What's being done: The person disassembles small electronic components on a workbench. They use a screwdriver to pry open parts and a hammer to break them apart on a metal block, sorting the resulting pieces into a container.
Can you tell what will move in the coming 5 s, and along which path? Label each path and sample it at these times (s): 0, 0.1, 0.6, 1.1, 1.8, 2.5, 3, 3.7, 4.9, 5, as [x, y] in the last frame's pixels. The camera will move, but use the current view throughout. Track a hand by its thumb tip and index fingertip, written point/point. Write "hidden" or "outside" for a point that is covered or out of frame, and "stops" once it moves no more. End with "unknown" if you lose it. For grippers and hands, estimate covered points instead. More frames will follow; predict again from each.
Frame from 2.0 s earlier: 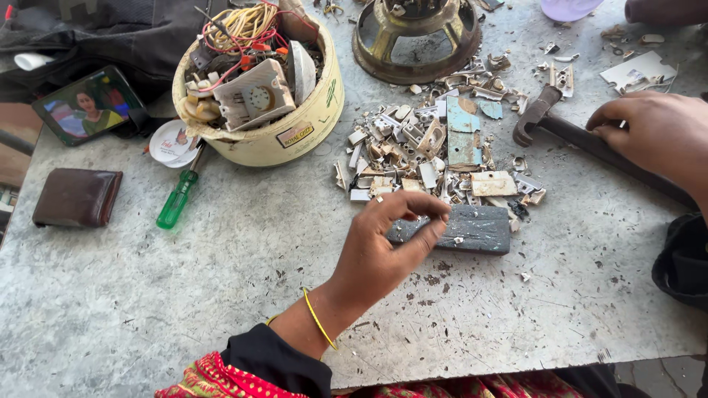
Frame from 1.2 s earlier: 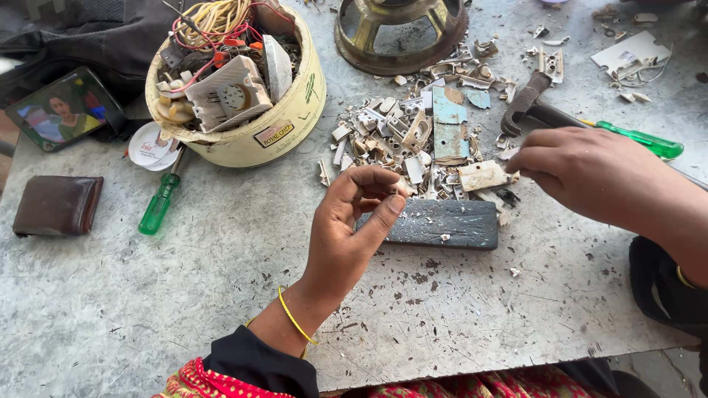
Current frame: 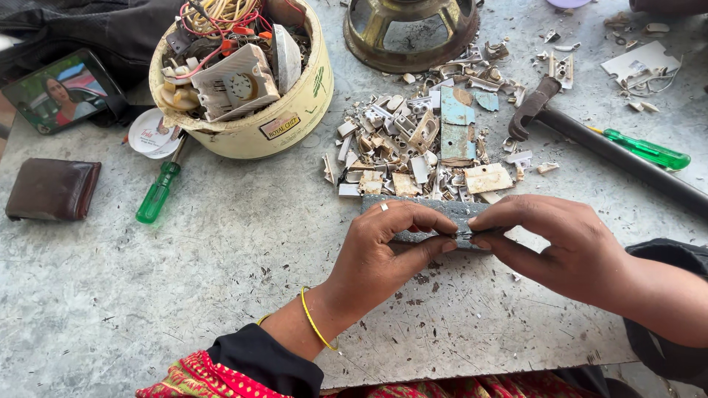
small dark electrical component: [465, 232] [464, 233] [461, 240] [473, 245] [462, 236] [446, 241] [444, 253] [434, 266] [410, 271] [428, 251]
left hand: [449, 249]/[452, 230] [451, 251]/[453, 230] [452, 253]/[451, 238] [455, 259]/[452, 248] [449, 251]/[448, 227] [448, 249]/[447, 230] [450, 252]/[453, 235] [443, 252]/[454, 233] [434, 248]/[435, 232] [431, 245]/[431, 231]
right hand: [488, 247]/[478, 221] [486, 250]/[477, 223] [486, 263]/[473, 239] [482, 259]/[478, 243] [472, 232]/[457, 225] [480, 246]/[470, 226] [488, 249]/[474, 228] [483, 254]/[468, 230] [464, 245]/[458, 217] [469, 230]/[460, 214]

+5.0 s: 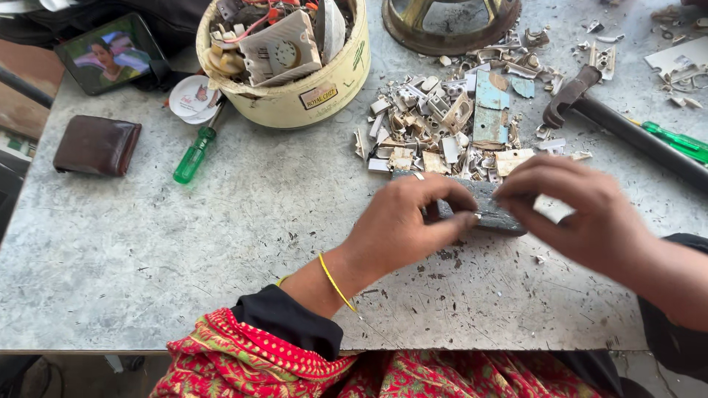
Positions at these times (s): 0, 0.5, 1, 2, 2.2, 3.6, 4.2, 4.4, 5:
dark gray rectangular metal block: [460, 203] [460, 203] [460, 203] [460, 203] [460, 203] [445, 202] [397, 139] [345, 115] [429, 227]
small dark electrical component: [497, 200] [568, 160] stops
left hand: [471, 219]/[471, 206] [451, 184]/[448, 173] [445, 176]/[443, 167] [359, 109]/[372, 101] [354, 109]/[367, 94] [402, 224]/[409, 169] [374, 138]/[346, 64] [299, 96]/[282, 43] [391, 198]/[393, 163]
right hand: [507, 210]/[500, 193] [461, 245]/[453, 232] outside [374, 111]/[357, 96] [364, 73]/[359, 66] [464, 270]/[444, 183] outside/[351, 344] [397, 315]/[363, 234] [529, 172]/[519, 160]

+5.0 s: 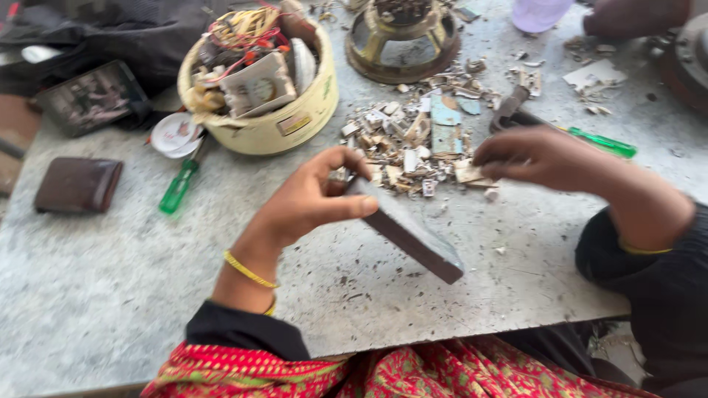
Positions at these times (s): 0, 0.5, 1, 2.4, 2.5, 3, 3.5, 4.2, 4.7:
claw hammer with dark handle: [537, 124] [625, 113] outside [707, 138] stops
dark gray rectangular metal block: [405, 230] [398, 243] [406, 244] [413, 245] stops
flat white broken plastic plate: [594, 76] [594, 76] [594, 76] [594, 76] [594, 76] [577, 87] [561, 111] [493, 117] [489, 118]
light blue plastic plate: [446, 125] [446, 125] [446, 125] [440, 152] stops
pile of broken plastic fragments: [413, 137] [413, 137] [413, 137] [426, 143] stops
left hand: [368, 207]/[367, 177] [349, 254]/[361, 214] [364, 250]/[376, 211] [397, 202]/[380, 148] [397, 201]/[382, 147] [393, 204]/[379, 147] [394, 201]/[383, 145] [398, 201]/[390, 147] [393, 201]/[387, 152]
right hand: [486, 177]/[477, 168] [559, 117]/[566, 102] [675, 139]/[696, 117] [444, 106]/[414, 93] [451, 100]/[424, 86] [552, 68]/[545, 58] [581, 89]/[597, 76] [528, 108]/[515, 104] [512, 128]/[512, 121]

